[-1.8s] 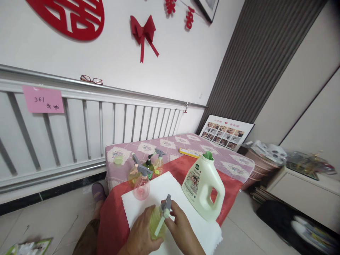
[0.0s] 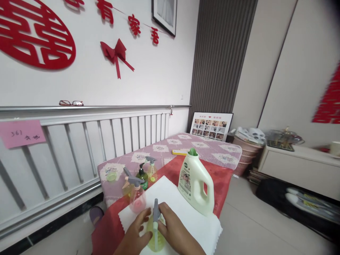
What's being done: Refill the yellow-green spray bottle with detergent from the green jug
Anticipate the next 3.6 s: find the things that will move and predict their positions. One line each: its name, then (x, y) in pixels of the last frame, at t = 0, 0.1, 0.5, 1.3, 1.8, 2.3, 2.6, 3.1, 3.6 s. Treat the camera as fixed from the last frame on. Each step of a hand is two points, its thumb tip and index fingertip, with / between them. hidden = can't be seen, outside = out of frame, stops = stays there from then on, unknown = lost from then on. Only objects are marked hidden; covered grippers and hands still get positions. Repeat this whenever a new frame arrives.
left hand: (151, 233)/(151, 210) (150, 226)/(151, 210) (155, 219)/(154, 215) (156, 217)/(155, 214) (157, 223)/(156, 214) (156, 224)/(157, 214) (156, 224)/(153, 214) stops
right hand: (160, 223)/(155, 217) (160, 224)/(155, 217) (159, 227)/(157, 219) (160, 224)/(154, 212) (157, 224)/(157, 221) (156, 222)/(154, 208) (155, 223)/(157, 218) (156, 224)/(154, 218) (156, 222)/(154, 218)

